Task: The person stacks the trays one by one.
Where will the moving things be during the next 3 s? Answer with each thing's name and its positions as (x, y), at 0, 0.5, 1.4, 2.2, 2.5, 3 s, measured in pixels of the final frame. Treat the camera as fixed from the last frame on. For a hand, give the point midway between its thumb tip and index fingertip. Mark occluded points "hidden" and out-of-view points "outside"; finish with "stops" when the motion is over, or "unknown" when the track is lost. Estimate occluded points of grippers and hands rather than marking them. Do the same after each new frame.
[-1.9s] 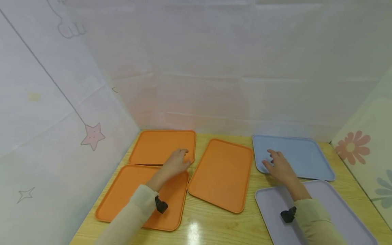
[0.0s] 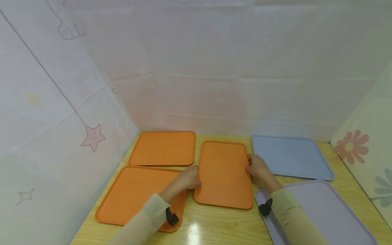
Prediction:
right hand: (242, 161) (247, 160) (289, 175) (327, 189) (335, 195) (337, 199)

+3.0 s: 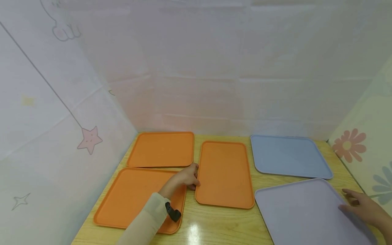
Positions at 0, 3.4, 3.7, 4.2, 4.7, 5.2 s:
lavender tray: (308, 218) (265, 166) (254, 162) (243, 158) (235, 154) (232, 155)
left hand: (194, 175) (204, 171) (207, 168) (207, 164) (202, 156) (197, 155)
right hand: (336, 198) (300, 176) (287, 172) (270, 173) (256, 173) (253, 176)

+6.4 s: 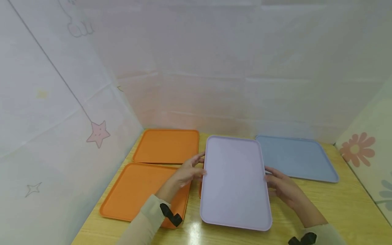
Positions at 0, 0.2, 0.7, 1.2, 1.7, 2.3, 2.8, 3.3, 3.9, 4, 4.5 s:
lavender tray: (235, 180) (234, 181) (233, 180) (233, 177) (231, 173) stops
right hand: (258, 172) (258, 174) (256, 172) (254, 168) (251, 165) (250, 163) (248, 164) (250, 165) (260, 166) (263, 165) (288, 164)

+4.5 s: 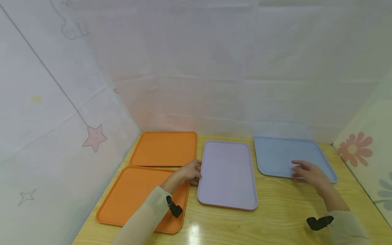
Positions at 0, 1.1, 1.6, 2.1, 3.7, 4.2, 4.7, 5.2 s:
light blue tray: (295, 159) (293, 159) (293, 159) hidden hidden (289, 157) (271, 154) (253, 151)
left hand: (197, 170) (197, 171) (197, 171) (197, 171) (197, 170) (197, 166) (206, 165) (212, 167)
right hand: (287, 165) (316, 159) (319, 160) unknown

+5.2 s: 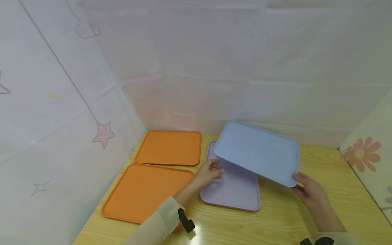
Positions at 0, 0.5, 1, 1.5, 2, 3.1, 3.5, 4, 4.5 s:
light blue tray: (257, 152) (246, 150) (239, 149) (237, 151) (236, 157) (239, 177) (237, 175) (236, 175) (234, 174)
left hand: (217, 166) (215, 160) (209, 153) (204, 151) (201, 152) (203, 158) stops
right hand: (287, 174) (273, 171) (263, 175) (256, 179) (270, 173) (260, 168) (259, 169) (258, 169) (256, 168)

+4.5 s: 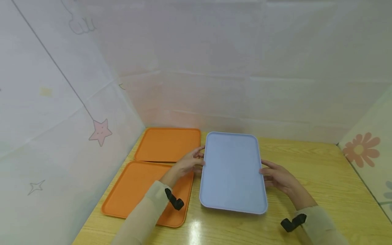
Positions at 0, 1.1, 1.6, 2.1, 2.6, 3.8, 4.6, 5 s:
left hand: (201, 155) (203, 152) (202, 153) (201, 154) (190, 154) (143, 157) (129, 162) (126, 163)

